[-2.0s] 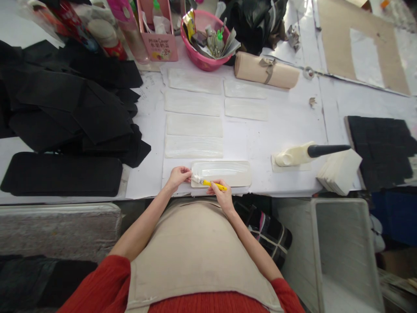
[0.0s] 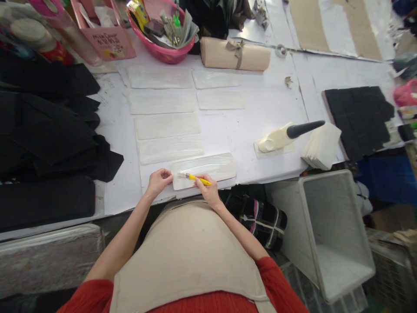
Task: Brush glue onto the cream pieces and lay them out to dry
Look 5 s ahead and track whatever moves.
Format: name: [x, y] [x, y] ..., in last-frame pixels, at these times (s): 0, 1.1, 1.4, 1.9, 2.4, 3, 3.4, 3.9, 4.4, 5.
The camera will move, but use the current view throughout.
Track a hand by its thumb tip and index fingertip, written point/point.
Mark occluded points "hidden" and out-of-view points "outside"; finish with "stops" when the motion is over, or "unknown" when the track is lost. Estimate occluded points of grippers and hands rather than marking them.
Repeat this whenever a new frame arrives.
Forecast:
yellow-handled glue brush: [195, 178] [235, 174] [224, 171] [218, 172] [226, 175] [224, 181] [255, 178] [275, 171] [275, 170] [287, 156]
cream rectangular piece: [204, 170] [203, 171] [202, 171] [203, 171] [204, 170] [204, 171] [208, 170] [247, 117] [232, 120] [227, 120]
left hand: [174, 177]/[171, 177] [174, 177]/[171, 177] [174, 177]/[171, 177] [174, 177]/[171, 177] [174, 177]/[171, 177] [173, 178]/[171, 177] [182, 169]/[176, 172] [249, 108]/[239, 107] [213, 118]/[210, 118] [202, 121]/[201, 122]
right hand: [198, 180]/[196, 180] [238, 177]/[235, 177] [230, 173]/[227, 172] [221, 175]/[220, 174] [227, 174]/[227, 175] [227, 180]/[227, 181] [257, 180]/[256, 179] [279, 172]/[276, 172] [279, 171]/[276, 171] [288, 157]/[285, 156]

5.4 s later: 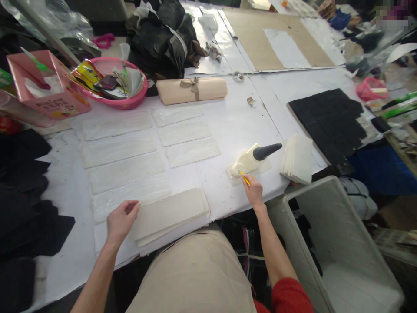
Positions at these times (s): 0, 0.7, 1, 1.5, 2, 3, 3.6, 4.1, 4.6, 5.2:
yellow-handled glue brush: [245, 178] [237, 194] [187, 216] [149, 227] [158, 228] [158, 217] [144, 227] [148, 237] [148, 240] [168, 232]
left hand: [140, 204]/[138, 204] [134, 227]/[130, 228] [132, 227]/[130, 230] [131, 228]/[130, 230] [130, 229]/[128, 226] [129, 228]/[128, 229] [128, 230]/[126, 229] [128, 230]/[127, 229] [128, 230]/[128, 229] [130, 229]/[131, 228]
right hand: [244, 178]/[240, 176] [237, 197]/[238, 193] [189, 217]/[192, 213] [150, 227]/[155, 223] [159, 230]/[164, 225] [157, 217]/[162, 214] [143, 228]/[150, 223] [145, 235]/[153, 233] [148, 239]/[155, 237] [169, 235]/[173, 230]

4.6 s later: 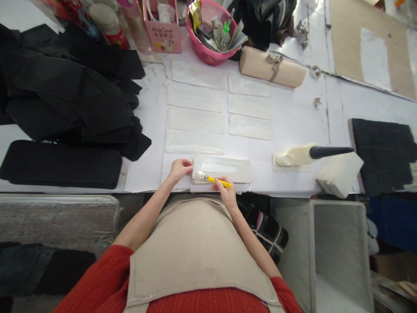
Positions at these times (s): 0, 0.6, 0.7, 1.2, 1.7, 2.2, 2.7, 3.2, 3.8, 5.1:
yellow-handled glue brush: [214, 180] [234, 180] [221, 175] [260, 182] [267, 177] [262, 182] [226, 183] [262, 188] [270, 179] [246, 175]
right hand: [217, 179]/[216, 181] [238, 182]/[236, 181] [223, 177]/[221, 176] [262, 182]/[259, 182] [268, 178]/[264, 175] [263, 185]/[261, 182] [229, 186]/[226, 184] [263, 190]/[262, 188] [266, 185]/[264, 179] [244, 181]/[242, 169]

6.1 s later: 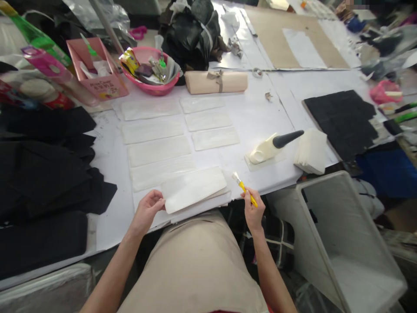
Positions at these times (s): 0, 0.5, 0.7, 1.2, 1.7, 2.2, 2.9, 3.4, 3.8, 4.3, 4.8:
yellow-handled glue brush: [245, 189] [273, 188] [276, 188] [273, 183] [267, 181] [270, 176] [266, 161] [267, 170] [206, 192] [219, 189] [182, 194]
cream rectangular piece: [194, 189] [223, 159] [228, 153] [226, 157] [222, 157] stops
left hand: [167, 199]/[162, 199] [221, 160]/[213, 158] [227, 153]/[219, 151] [209, 162]/[204, 160] [204, 163]/[200, 161] [198, 164]/[196, 164] [168, 198]/[160, 203] [170, 199]/[166, 202] [169, 200]/[167, 202] stops
right hand: [249, 194]/[245, 190] [278, 192]/[274, 187] [280, 191]/[275, 187] [277, 187]/[272, 184] [271, 184]/[267, 181] [274, 179]/[271, 176] [265, 160]/[261, 161] [266, 173]/[265, 171] [212, 190]/[209, 190] [224, 188]/[223, 188] [185, 193]/[184, 192]

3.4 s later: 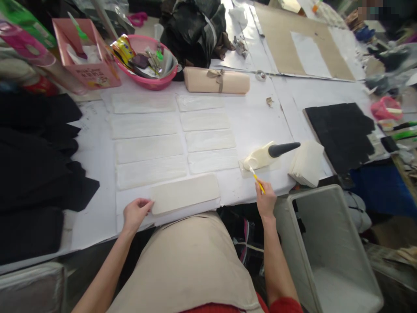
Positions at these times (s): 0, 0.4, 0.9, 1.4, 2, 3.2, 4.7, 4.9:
yellow-handled glue brush: [257, 180] [191, 198] [206, 195] [164, 199] [209, 194] [176, 213] [210, 201] [215, 203]
right hand: [256, 184]/[255, 180] [196, 198]/[194, 196] [210, 196]/[210, 195] [167, 198]/[168, 197] [211, 195]/[212, 193] [179, 218]/[178, 216] [213, 202]/[213, 201] [217, 206]/[216, 203]

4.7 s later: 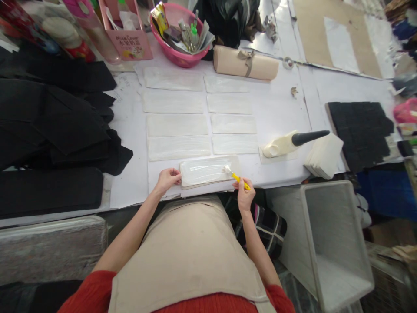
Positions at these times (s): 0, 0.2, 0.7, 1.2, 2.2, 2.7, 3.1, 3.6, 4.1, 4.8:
yellow-handled glue brush: [237, 178] [244, 180] [252, 184] [253, 178] [226, 168] [240, 167] [240, 174] [217, 183] [235, 175] [194, 190]
right hand: [242, 179]/[239, 179] [246, 181]/[244, 181] [254, 186]/[251, 184] [256, 179]/[254, 179] [233, 171]/[229, 171] [248, 169]/[243, 169] [246, 178]/[243, 176] [222, 188]/[219, 184] [237, 181]/[235, 177] [198, 191]/[196, 191]

